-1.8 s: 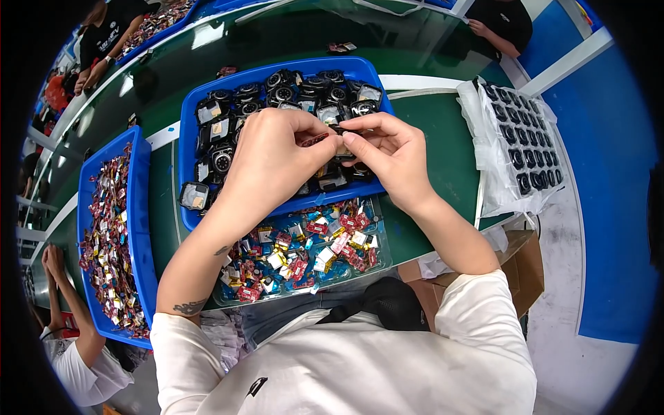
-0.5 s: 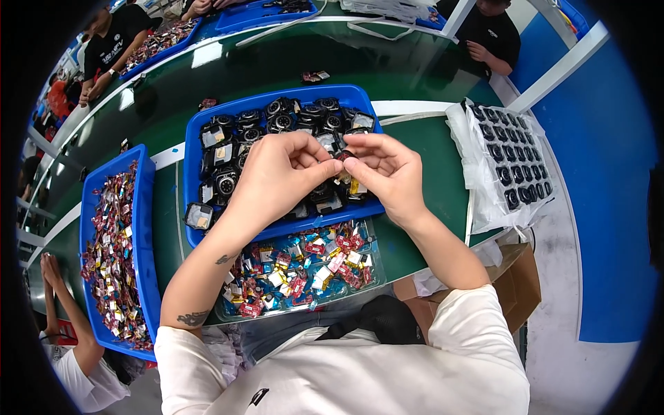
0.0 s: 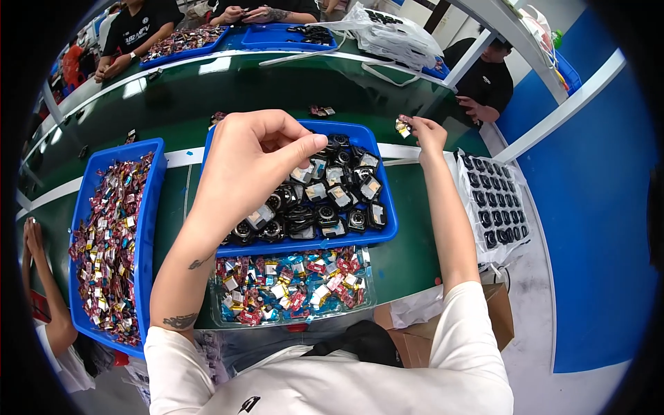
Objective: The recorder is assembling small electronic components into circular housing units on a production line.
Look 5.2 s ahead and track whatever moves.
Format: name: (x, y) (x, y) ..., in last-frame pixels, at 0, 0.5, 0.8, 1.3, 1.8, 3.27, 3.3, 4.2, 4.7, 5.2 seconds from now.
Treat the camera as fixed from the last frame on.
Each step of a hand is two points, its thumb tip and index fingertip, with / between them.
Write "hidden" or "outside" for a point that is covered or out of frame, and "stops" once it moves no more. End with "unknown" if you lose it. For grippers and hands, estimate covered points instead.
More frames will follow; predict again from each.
black housing with red circuit board and battery: (404, 126) (404, 128) (375, 140) stops
red circuit board with battery: hidden hidden hidden hidden (308, 247) (333, 208) (334, 208) (326, 197) (325, 198) (323, 191)
left hand: (319, 141)/(308, 149) (323, 133)/(310, 137) (333, 143)/(311, 155) (342, 153)/(317, 167) (335, 182)/(323, 180) (325, 189)/(355, 167) (324, 189)/(355, 167) (327, 203)/(329, 194) (334, 203)/(329, 191) (333, 201)/(332, 192)
right hand: (411, 119)/(412, 119) (409, 123)/(414, 123) (340, 217)/(338, 206) (302, 286)/(303, 269) (319, 248)/(316, 245) (340, 215)/(336, 212) (342, 214)/(337, 210) (357, 195)/(345, 202) (352, 201)/(352, 181) (355, 207)/(355, 202)

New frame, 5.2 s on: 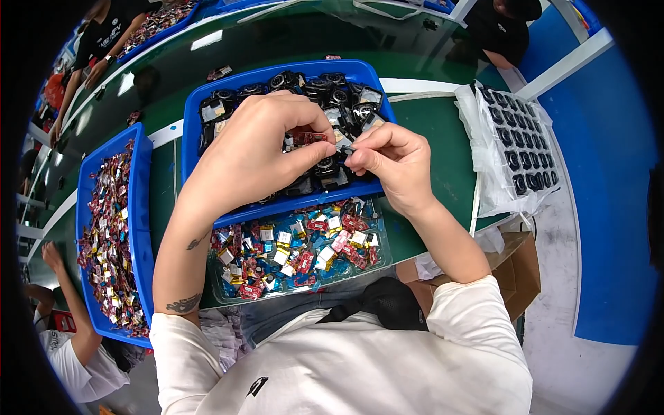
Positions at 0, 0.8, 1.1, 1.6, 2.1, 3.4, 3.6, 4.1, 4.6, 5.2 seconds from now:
red circuit board with battery: (310, 138) (309, 148) (311, 141) (310, 137) (310, 135) (293, 108) (294, 110) (314, 124) (322, 143) (323, 141)
black watch housing: hidden hidden hidden hidden hidden hidden (341, 168) (354, 138) (347, 143) (345, 151)
left hand: (324, 148)/(321, 137) (334, 158)/(326, 152) (335, 151)/(323, 150) (336, 146)/(327, 147) (333, 143)/(323, 146) (321, 116)/(315, 117) (323, 117)/(316, 118) (331, 125)/(323, 127) (331, 138)/(325, 133) (332, 139)/(326, 132)
right hand: (354, 152)/(353, 147) (365, 153)/(358, 151) (363, 144)/(352, 144) (365, 140)/(354, 141) (362, 143)/(352, 143) (326, 175)/(325, 159) (326, 174)/(320, 147) (354, 140)/(349, 121) (345, 148)/(337, 122) (350, 144)/(338, 125)

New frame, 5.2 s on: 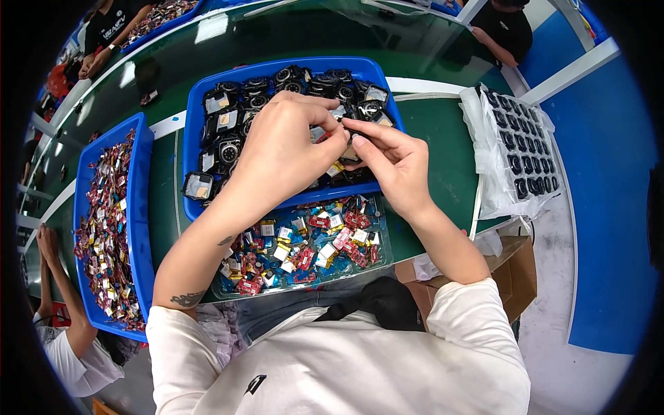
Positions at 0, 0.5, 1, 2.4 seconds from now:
red circuit board with battery: (328, 137) (358, 126) (364, 138) (353, 51)
black watch housing: (351, 147) (369, 129) (374, 135) (357, 50)
left hand: (338, 135)/(332, 128) (346, 131)/(336, 125) (355, 141)/(346, 136) outside
right hand: (356, 140)/(344, 121) (379, 123)/(371, 108) (373, 132)/(375, 120) (359, 45)/(359, 42)

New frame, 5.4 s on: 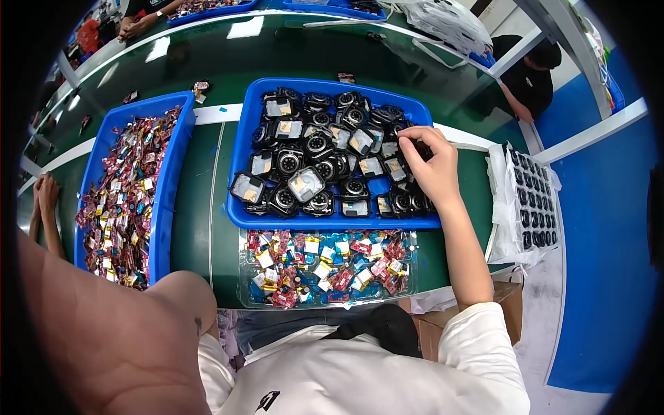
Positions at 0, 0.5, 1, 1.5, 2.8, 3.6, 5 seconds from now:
red circuit board with battery: hidden hidden hidden hidden (382, 126) (396, 119) (376, 94)
right hand: (404, 140)/(404, 136) (402, 139)/(402, 134) (356, 185)/(355, 169) (333, 267)/(332, 253) (387, 140)/(390, 126) (404, 129)/(406, 114) (421, 122)/(402, 100)

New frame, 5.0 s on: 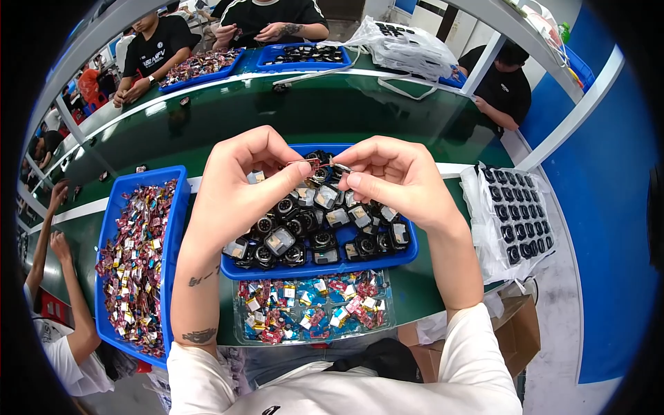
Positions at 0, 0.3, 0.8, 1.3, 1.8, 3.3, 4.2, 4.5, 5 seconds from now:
red circuit board with battery: (309, 165) (299, 177) (292, 187) (289, 184) (268, 186) (282, 171) (320, 147) (325, 154) (335, 164)
black watch housing: hidden hidden hidden hidden hidden (321, 160) (336, 150) (338, 150) (356, 161)
left hand: (304, 170)/(295, 169) (319, 181)/(313, 173) (319, 194)/(316, 191) (319, 187)/(318, 184) (309, 183)/(309, 182) (307, 165)/(305, 164) (316, 157)/(314, 152) (318, 168)/(313, 167) (331, 172)/(330, 174)
right hand: (350, 180)/(336, 162) (349, 178)/(340, 168) (349, 183)/(348, 176) (350, 189)/(350, 183) (333, 272)/(338, 251) (328, 164)/(325, 143) (346, 141)/(349, 132) (349, 139)/(349, 128) (343, 154)/(350, 144)

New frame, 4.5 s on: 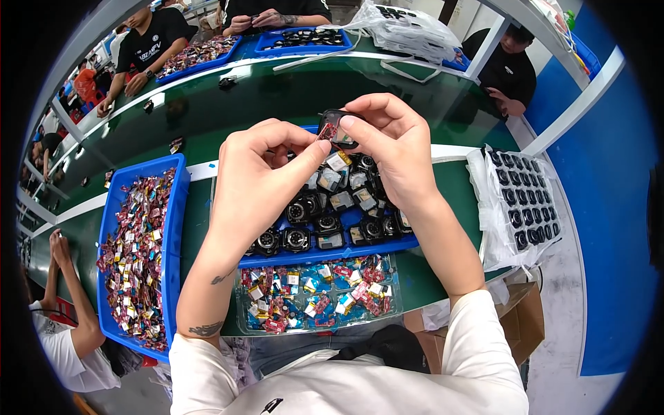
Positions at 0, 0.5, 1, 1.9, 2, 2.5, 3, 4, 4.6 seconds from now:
red circuit board with battery: (326, 132) (336, 141) (333, 131) (340, 118) (337, 118) (308, 119) stops
black watch housing: (339, 128) (358, 137) (346, 129) (344, 117) (340, 117) (308, 120) stops
red circuit board with battery: hidden hidden hidden hidden hidden hidden (310, 168) (310, 125) (299, 149)
left hand: (318, 148)/(314, 148) (332, 152)/(332, 155) (306, 122)/(292, 129) (192, 70)/(204, 92) (201, 71)/(211, 99) (254, 98)/(255, 116) (314, 171)/(297, 161) (303, 148)/(312, 118) (309, 151)/(307, 142)
right hand: (350, 118)/(350, 107) (344, 133)/(352, 123) (349, 125)/(348, 102) (346, 113)/(350, 106) (324, 135)/(325, 123) (282, 278)/(275, 271) (330, 180)/(317, 165) (330, 165)/(335, 145) (341, 152)/(339, 143)

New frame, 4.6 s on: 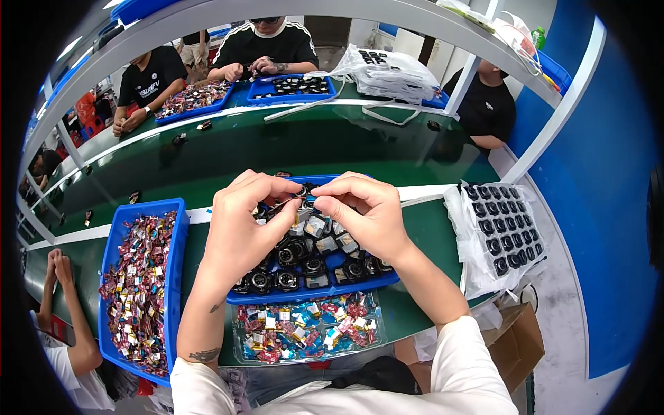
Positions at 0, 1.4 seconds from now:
red circuit board with battery: (285, 201) (269, 198)
right hand: (321, 203)/(319, 195) (326, 230)/(308, 211)

